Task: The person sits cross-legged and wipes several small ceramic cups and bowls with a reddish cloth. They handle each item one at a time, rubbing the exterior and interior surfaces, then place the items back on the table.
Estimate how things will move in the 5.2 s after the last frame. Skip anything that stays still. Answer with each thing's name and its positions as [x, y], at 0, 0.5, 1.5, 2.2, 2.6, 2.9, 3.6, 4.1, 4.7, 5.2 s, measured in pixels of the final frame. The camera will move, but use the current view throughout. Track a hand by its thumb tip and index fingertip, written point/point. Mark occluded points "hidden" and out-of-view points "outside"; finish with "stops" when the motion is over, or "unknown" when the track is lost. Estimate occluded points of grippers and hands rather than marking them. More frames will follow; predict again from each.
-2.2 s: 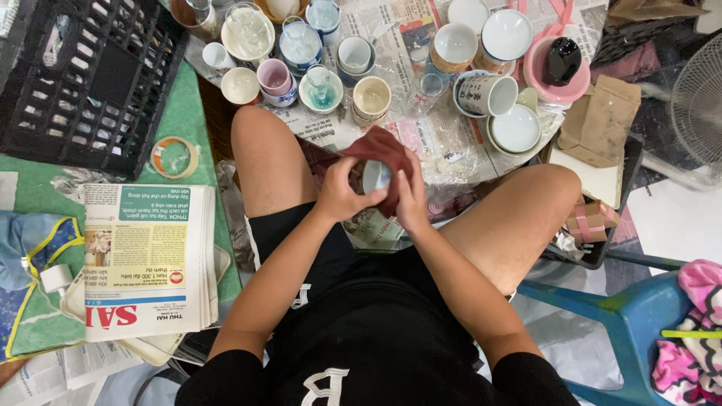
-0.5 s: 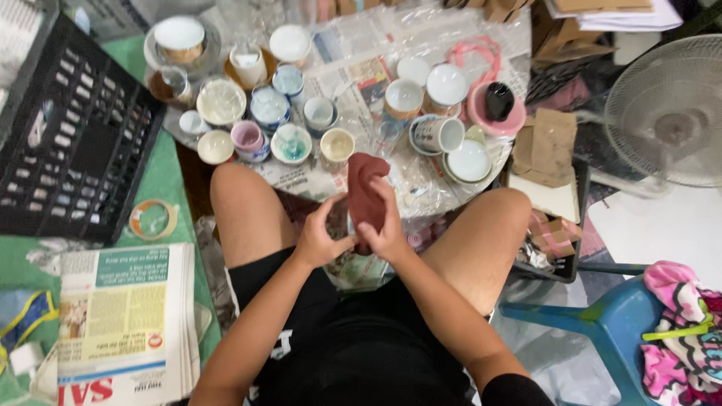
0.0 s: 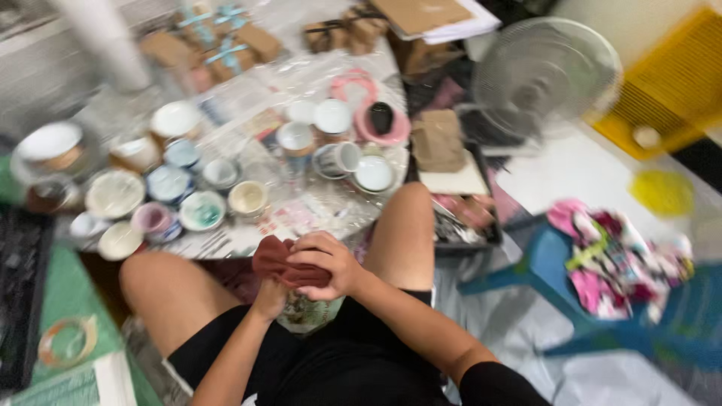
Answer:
reddish cloth: [288, 264] [426, 271] [273, 200] [272, 196] [277, 207] [278, 203] [315, 205] [306, 222] [293, 222] [288, 230]
white and blue ceramic cup: hidden hidden hidden [275, 201] [273, 223] [284, 220] [229, 121] [249, 125] [225, 109] [227, 122]
left hand: [296, 267]/[302, 246] [437, 306]/[445, 256] [308, 248]/[310, 235] [297, 236]/[288, 204] [283, 221]/[312, 220] [297, 224]/[319, 242] [243, 146]/[225, 112] [245, 141]/[254, 116] [251, 144]/[256, 126] [305, 201]/[294, 197]
right hand: [303, 285]/[295, 255] [485, 281]/[464, 267] [292, 218]/[294, 209] [290, 221]/[284, 191] [284, 230]/[272, 203] [292, 214]/[289, 203] [340, 177]/[324, 176] [327, 199]/[310, 208] [312, 206]/[305, 231] [306, 205]/[293, 228]

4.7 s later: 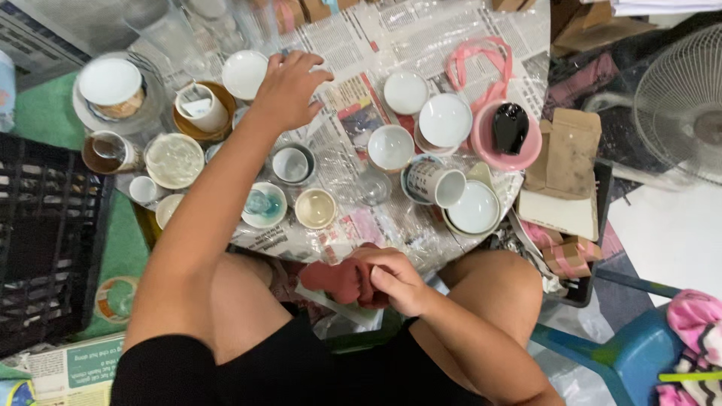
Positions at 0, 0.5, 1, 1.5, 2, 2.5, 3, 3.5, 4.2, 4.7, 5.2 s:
reddish cloth: [345, 280] [336, 303] [350, 279] [352, 285] [375, 257] [404, 223] [318, 286] [328, 323] [346, 257] [333, 267] [355, 279]
white and blue ceramic cup: [287, 56] [286, 85] [286, 85] [286, 85] [286, 85] [286, 85] [286, 85] [286, 85] hidden hidden hidden
small clear glass: [373, 185] [373, 185] [373, 185] [369, 182] [329, 166] [289, 256] [291, 288] [293, 315] [307, 257] [310, 267] [313, 276]
left hand: [315, 108]/[326, 84] [367, 214]/[355, 204] [376, 208]/[359, 205] [361, 187]/[350, 181] [336, 167]/[325, 165] [300, 249]/[301, 240] [309, 259]/[318, 247] [315, 334]/[301, 294] [319, 253]/[307, 260] [324, 249]/[338, 242] [328, 285]/[318, 252]
right hand: [376, 274]/[358, 285] [367, 285]/[344, 286] [374, 256]/[345, 255] [374, 266]/[346, 262] [415, 230]/[378, 223] [450, 234]/[386, 225] [334, 309]/[334, 281] [324, 343]/[325, 337] [341, 274]/[347, 257] [338, 270]/[340, 249] [349, 272]/[352, 249]

